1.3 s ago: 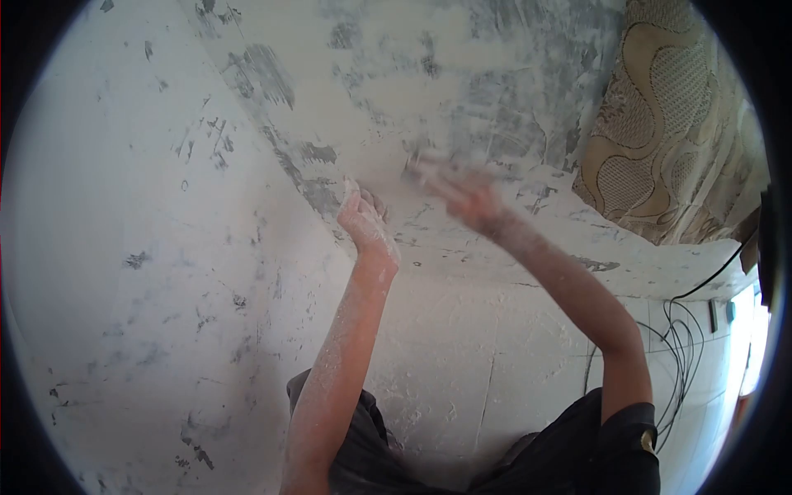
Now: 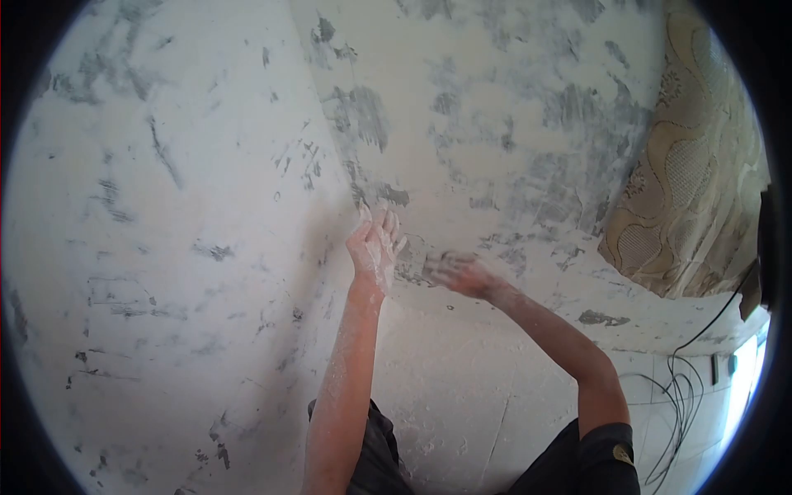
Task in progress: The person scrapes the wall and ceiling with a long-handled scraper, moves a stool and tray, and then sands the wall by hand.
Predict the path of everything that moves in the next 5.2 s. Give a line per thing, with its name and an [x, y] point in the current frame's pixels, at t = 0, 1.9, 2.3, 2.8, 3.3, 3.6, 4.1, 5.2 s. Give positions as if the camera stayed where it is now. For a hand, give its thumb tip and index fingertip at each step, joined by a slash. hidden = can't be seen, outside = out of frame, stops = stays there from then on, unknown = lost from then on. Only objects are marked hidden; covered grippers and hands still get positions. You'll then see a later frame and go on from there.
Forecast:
folded gray sandpaper: [437, 266] [502, 233] [535, 305] [530, 292] [530, 272] [541, 259] [544, 282] [548, 283]
left hand: [366, 212]/[369, 203] [391, 216]/[384, 198] [398, 212]/[391, 197] [405, 209]/[395, 197] [414, 209]/[404, 197] [414, 211]/[407, 195] stops
right hand: [448, 273]/[428, 262] [513, 259]/[504, 234] [539, 306]/[520, 298] [539, 301]/[523, 292] [545, 281]/[529, 274] [547, 280]/[536, 266] [551, 297]/[540, 286] [557, 290]/[541, 282]

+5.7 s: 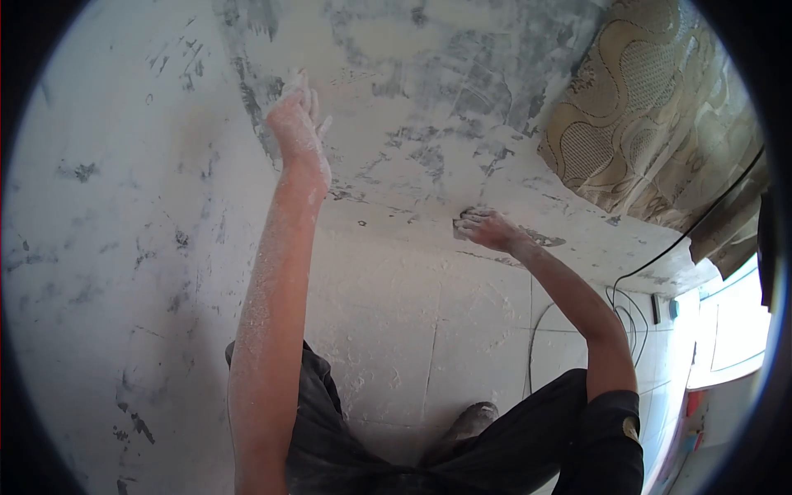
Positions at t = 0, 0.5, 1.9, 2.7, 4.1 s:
folded gray sandpaper: [465, 222] [460, 232] [471, 81] [481, 169] [508, 16]
right hand: [471, 228]/[453, 220] [461, 238]/[446, 229] [483, 111]/[457, 105] [501, 186]/[484, 179] [515, 57]/[492, 22]

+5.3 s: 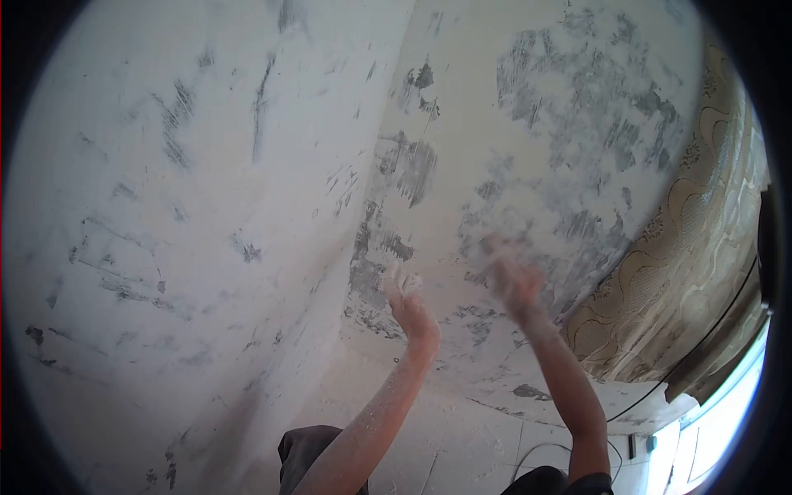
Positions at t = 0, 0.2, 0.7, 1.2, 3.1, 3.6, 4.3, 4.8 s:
folded gray sandpaper: [495, 246] [481, 271] [465, 256] [450, 261] [512, 59] [464, 37] [487, 36] [536, 20]
left hand: [413, 280]/[396, 264] [401, 276]/[387, 260] [396, 279]/[382, 266] [393, 278]/[381, 267] [391, 283]/[379, 270] [397, 286]/[390, 275] stops
right hand: [495, 264]/[487, 260] [491, 282]/[480, 275] [475, 265]/[464, 260] [465, 272]/[444, 264] [512, 82]/[500, 61] [459, 70]/[436, 48] [479, 62]/[468, 38] [522, 49]/[509, 23]

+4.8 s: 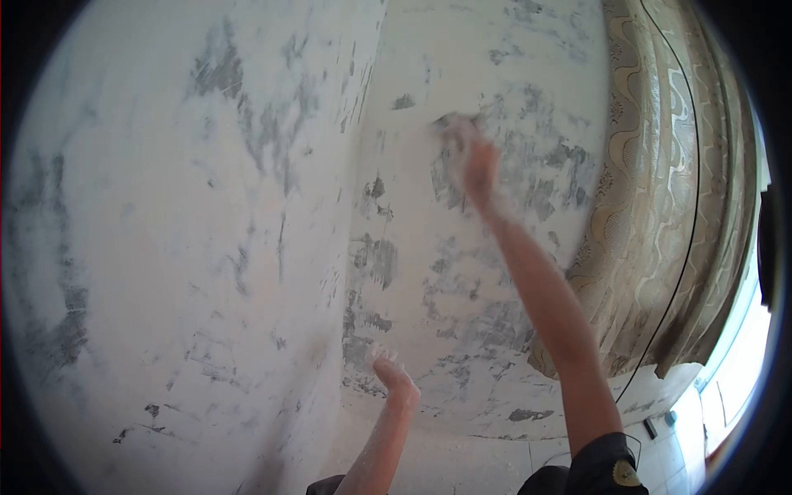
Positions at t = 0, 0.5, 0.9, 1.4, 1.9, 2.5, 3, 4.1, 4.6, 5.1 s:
folded gray sandpaper: [455, 125] [465, 117] [456, 99] [407, 129] [381, 142] [369, 182] [397, 109] [379, 328] [375, 303] [366, 410]
left hand: [384, 351]/[378, 345] [380, 349]/[378, 344] [383, 351]/[377, 344] [382, 349]/[379, 343] [388, 349]/[380, 342] [384, 350]/[378, 343] [385, 351]/[382, 345] [397, 347]/[393, 334] [390, 344]/[383, 334] [389, 341]/[381, 333]
right hand: [447, 153]/[435, 134] [455, 133]/[447, 119] [455, 112]/[445, 105] [415, 141]/[399, 133] [397, 143]/[374, 139] [376, 201]/[357, 194] [409, 134]/[388, 121] [395, 341]/[379, 333] [381, 319]/[365, 309] [369, 406]/[359, 399]

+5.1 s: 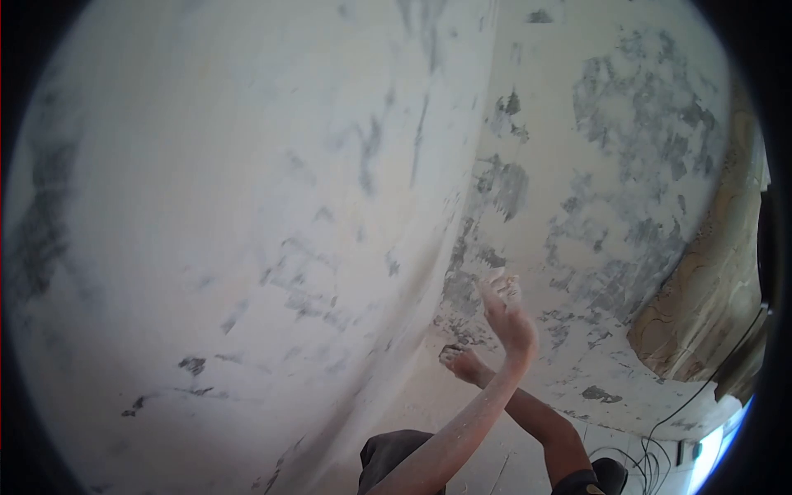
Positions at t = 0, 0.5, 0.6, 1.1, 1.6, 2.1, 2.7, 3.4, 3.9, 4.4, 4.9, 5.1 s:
folded gray sandpaper: [450, 355] [562, 270] [562, 272] [491, 168] [428, 355] [450, 288] [425, 356] [423, 356] [444, 333] [451, 292] [437, 350] [431, 348]
left hand: [510, 283]/[500, 272] [497, 292]/[486, 282] [502, 292]/[489, 279] [555, 290]/[538, 250] [507, 284]/[472, 236] [512, 284]/[480, 249] [491, 281]/[471, 250] [501, 285]/[482, 255] [508, 288]/[483, 260] [500, 282]/[480, 258] [509, 288]/[492, 263] [509, 286]/[493, 264]
right hand: [455, 351]/[446, 342] [558, 293]/[551, 283] [557, 293]/[551, 282] [474, 192]/[492, 164] [428, 354]/[429, 346] [443, 305]/[450, 288] [422, 358]/[423, 351] [421, 357]/[424, 348] [439, 339]/[443, 327] [442, 304]/[454, 290] [435, 351]/[437, 343] [429, 350]/[429, 344]

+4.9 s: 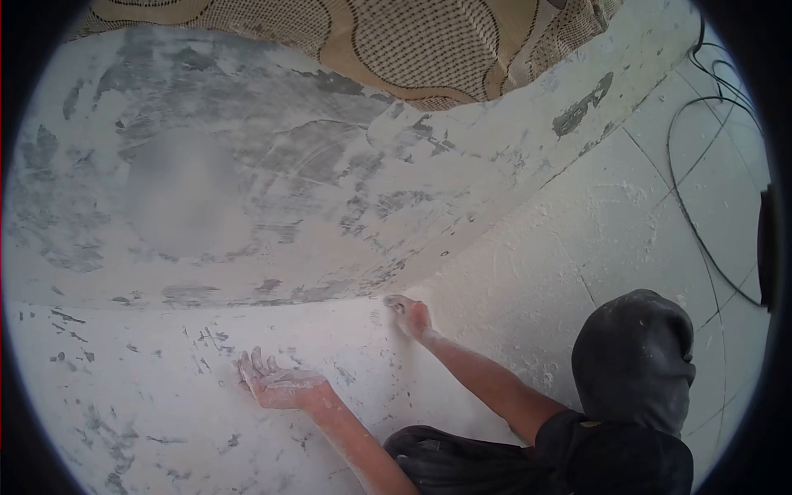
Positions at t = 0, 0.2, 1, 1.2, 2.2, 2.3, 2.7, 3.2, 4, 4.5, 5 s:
folded gray sandpaper: [396, 303] [397, 301] [405, 304] [385, 335] [352, 373] [313, 372] [328, 391] [270, 444] [235, 364] [211, 397] [260, 367]
left hand: [246, 375]/[236, 360] [245, 373]/[237, 357] [249, 372]/[239, 358] [250, 367]/[242, 353] [267, 337]/[259, 327] [281, 329]/[277, 320] [315, 322]/[314, 311] [316, 339]/[315, 329] [326, 348]/[324, 336] [322, 360]/[320, 345] [351, 330]/[349, 313]
right hand: [396, 307]/[388, 301] [396, 307]/[392, 301] [405, 308]/[403, 304] [387, 342]/[385, 338] [347, 381]/[341, 372] [332, 382]/[325, 375] [343, 404]/[326, 406] [284, 443]/[275, 450] [247, 370]/[242, 370] [228, 400]/[217, 402] [274, 370]/[269, 367]

